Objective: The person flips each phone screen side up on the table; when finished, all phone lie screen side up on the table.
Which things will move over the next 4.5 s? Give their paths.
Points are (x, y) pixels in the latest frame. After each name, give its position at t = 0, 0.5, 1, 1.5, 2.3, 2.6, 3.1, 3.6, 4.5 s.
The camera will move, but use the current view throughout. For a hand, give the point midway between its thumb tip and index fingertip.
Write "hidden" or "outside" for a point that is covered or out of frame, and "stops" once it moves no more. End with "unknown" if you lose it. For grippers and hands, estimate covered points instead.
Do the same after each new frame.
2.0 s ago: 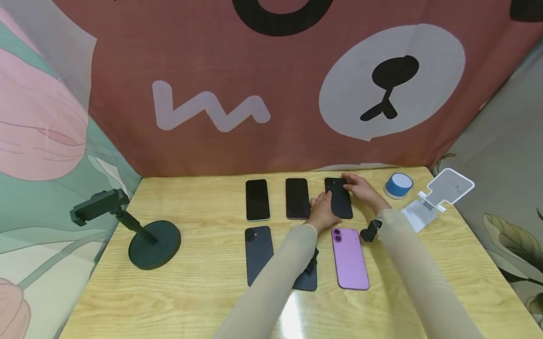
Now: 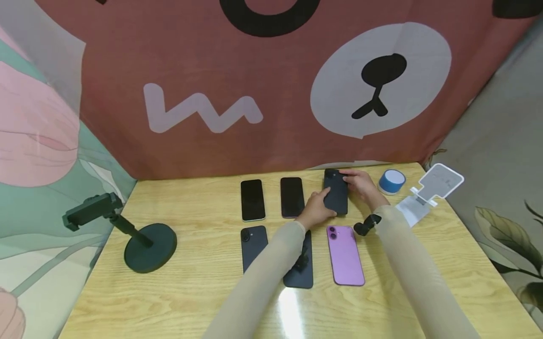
black smartphone: (336, 192) (333, 189) (332, 190) (330, 191) (327, 189) stops
left hand: (336, 200) (334, 198) (331, 198) (330, 199) (329, 197) (329, 197) (330, 195) (328, 189) (320, 185)

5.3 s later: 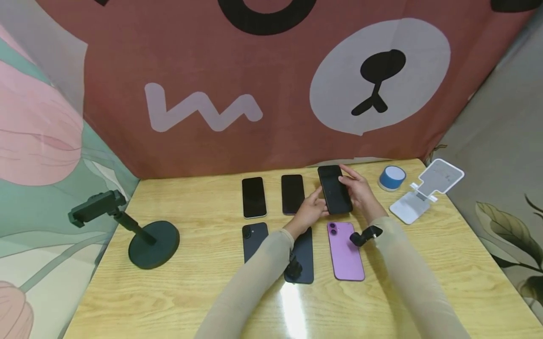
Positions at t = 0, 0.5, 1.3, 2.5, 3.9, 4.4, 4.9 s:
left hand: (326, 193) (325, 195) (328, 196) (332, 200) (297, 204) (247, 222) (256, 255)
right hand: (341, 170) (342, 169) (345, 172) (342, 179) (346, 178) (321, 185) (285, 213)

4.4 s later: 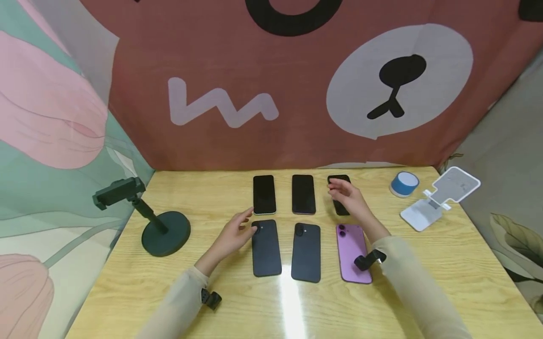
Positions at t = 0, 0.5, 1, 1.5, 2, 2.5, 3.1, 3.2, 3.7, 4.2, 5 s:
left hand: (258, 218) (265, 251) (266, 257) (262, 256) (259, 258) (259, 259) (260, 257) (261, 256) (260, 255) (259, 255) (259, 248)
right hand: (332, 186) (296, 211) (278, 221) (276, 223) (276, 223) (276, 225) (275, 225) (275, 225) (274, 225) (276, 225) (279, 218)

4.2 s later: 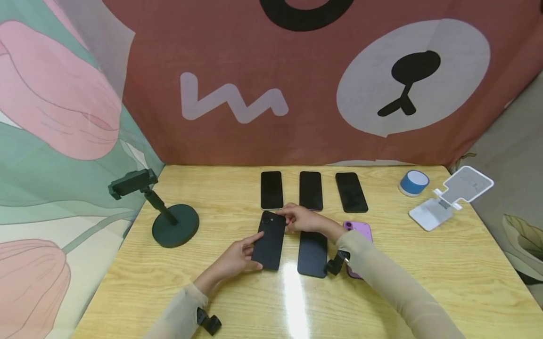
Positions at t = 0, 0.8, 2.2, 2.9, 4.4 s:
black smartphone: (269, 240) (272, 234) (274, 229) (274, 224) (272, 233)
left hand: (266, 249) (267, 242) (276, 238) (272, 231) (264, 237)
right hand: (283, 221) (287, 213) (286, 210) stops

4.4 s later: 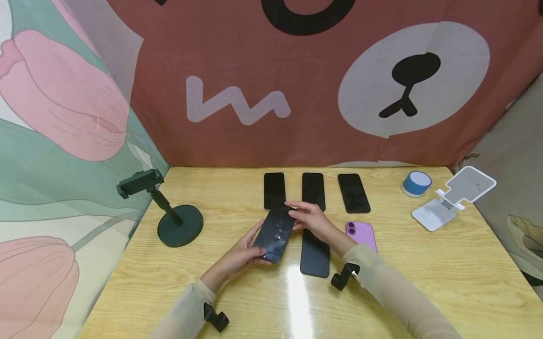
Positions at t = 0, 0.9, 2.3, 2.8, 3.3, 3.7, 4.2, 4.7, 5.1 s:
left hand: (267, 236) (268, 243) (270, 246) (269, 246) (267, 246) (266, 247) (272, 235) (298, 231) (312, 238)
right hand: (289, 209) (291, 211) (288, 217) (285, 218) (284, 221) (287, 220) (291, 216) (313, 210) (324, 216)

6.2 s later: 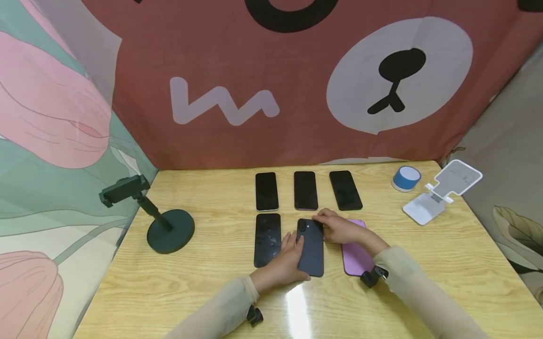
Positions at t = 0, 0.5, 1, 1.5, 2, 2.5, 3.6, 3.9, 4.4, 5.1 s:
black smartphone: (311, 247) (311, 248) (312, 248) (312, 243) (310, 240) (310, 235) stops
left hand: (309, 257) (310, 259) (311, 258) (311, 253) (308, 248) (308, 243) (310, 239) (309, 236) (309, 240) (314, 239)
right hand: (321, 226) (323, 227) (322, 227) (322, 222) (323, 219) (325, 215) (326, 209) (325, 207) (325, 210) (322, 213)

